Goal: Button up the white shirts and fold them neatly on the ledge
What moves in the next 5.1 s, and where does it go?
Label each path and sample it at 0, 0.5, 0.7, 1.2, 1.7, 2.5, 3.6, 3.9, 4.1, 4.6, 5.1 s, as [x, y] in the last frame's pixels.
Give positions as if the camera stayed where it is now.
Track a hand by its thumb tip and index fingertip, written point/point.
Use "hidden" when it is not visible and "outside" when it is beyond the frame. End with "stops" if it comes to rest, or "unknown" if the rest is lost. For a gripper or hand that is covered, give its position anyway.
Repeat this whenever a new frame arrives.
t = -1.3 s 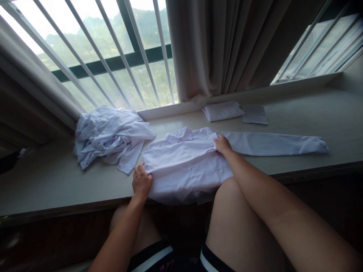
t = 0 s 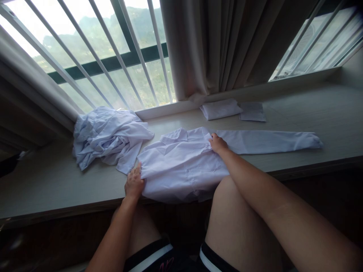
white long-sleeved shirt: [179, 164] [180, 164] [180, 164] [180, 166] [184, 166] [187, 164] [171, 173] [177, 167] [172, 174] [177, 173] [178, 172]
left hand: [142, 175]/[140, 163] [157, 161]/[147, 156] [157, 162]/[146, 155] [156, 160]/[148, 151] [158, 163]/[150, 155] [159, 163]/[151, 155] [144, 171]/[142, 163] [142, 174]/[134, 162] [142, 175]/[143, 166] [141, 169]/[141, 165] [139, 167]/[141, 167]
right hand: [209, 140]/[211, 137] [193, 149]/[196, 139] [192, 150]/[196, 139] [198, 153]/[203, 140] [270, 136]/[273, 132] [333, 142]/[329, 143] [138, 137]/[142, 131] [142, 163]/[148, 157] [177, 166]/[175, 160] [214, 161]/[206, 155] [221, 162]/[212, 155]

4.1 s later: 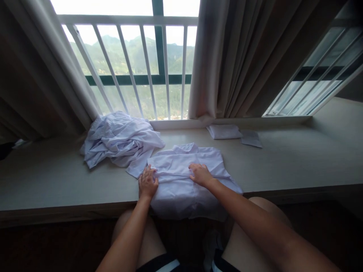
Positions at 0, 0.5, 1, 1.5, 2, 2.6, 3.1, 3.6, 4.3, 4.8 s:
white long-sleeved shirt: [186, 181] [190, 181] [192, 180] [194, 178] [193, 173] [196, 171] [197, 175] stops
left hand: [155, 178]/[157, 170] [156, 173]/[155, 169] [157, 170]/[156, 170] [171, 173]/[166, 164] [174, 161]/[170, 153] [167, 163]/[168, 162] [186, 216]/[186, 217] [200, 207]/[203, 200] [176, 213]/[173, 214] [165, 213]/[161, 205]
right hand: [191, 174]/[189, 168] [224, 174]/[216, 168] [229, 176]/[221, 169] [212, 171]/[210, 163] [208, 161]/[208, 153] [218, 158]/[215, 156] [236, 197]/[233, 200] [204, 202]/[204, 201] [229, 212]/[228, 209] [231, 212]/[229, 208]

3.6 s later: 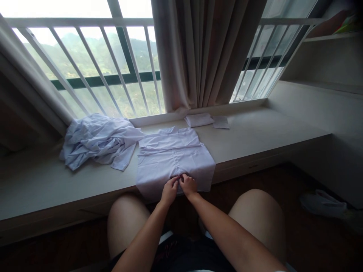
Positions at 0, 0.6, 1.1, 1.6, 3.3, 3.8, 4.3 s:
white long-sleeved shirt: [175, 160] [176, 160] [175, 161] [176, 164] [184, 193] [176, 181] [168, 149]
left hand: [177, 182]/[180, 177] [160, 192]/[158, 195] [151, 195]/[147, 191] [157, 199]/[157, 198] unknown
right hand: [181, 178]/[182, 178] [204, 184]/[204, 182] [207, 184]/[206, 182] [211, 185]/[211, 186] [261, 203]/[260, 209] [259, 200]/[256, 198] [241, 156]/[240, 158]

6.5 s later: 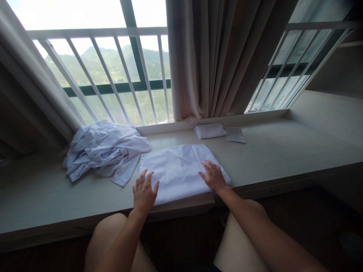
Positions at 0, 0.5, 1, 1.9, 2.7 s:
left hand: [157, 183]/[153, 174] [156, 183]/[152, 174] [172, 161]/[169, 154] [147, 166]/[146, 161] [142, 195]/[139, 214]
right hand: [201, 173]/[203, 165] [204, 174]/[208, 164] [175, 161]/[177, 153] [191, 157]/[191, 151] [147, 213]/[143, 197]

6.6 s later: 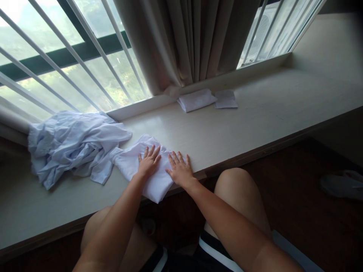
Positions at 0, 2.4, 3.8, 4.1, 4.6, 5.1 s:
white long-sleeved shirt: [146, 166] [148, 177] [157, 164] stops
left hand: [160, 155]/[159, 146] [144, 210]/[146, 196] [150, 156]/[145, 148] [152, 155]/[144, 148] [145, 146]/[146, 141] [150, 144]/[142, 138]

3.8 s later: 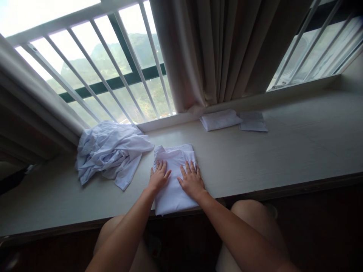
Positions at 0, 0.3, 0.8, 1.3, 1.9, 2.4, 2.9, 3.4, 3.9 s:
white long-sleeved shirt: [175, 180] [175, 179] [174, 180] [174, 178] [172, 179] [173, 182] [177, 181] [176, 166] [176, 160]
left hand: [170, 170]/[166, 161] [172, 170]/[165, 161] [167, 159]/[168, 155] [171, 158]/[164, 150] [169, 160]/[163, 152] [169, 162]/[163, 154] [168, 161]/[162, 153] [168, 150]/[163, 142] [168, 145]/[164, 138]

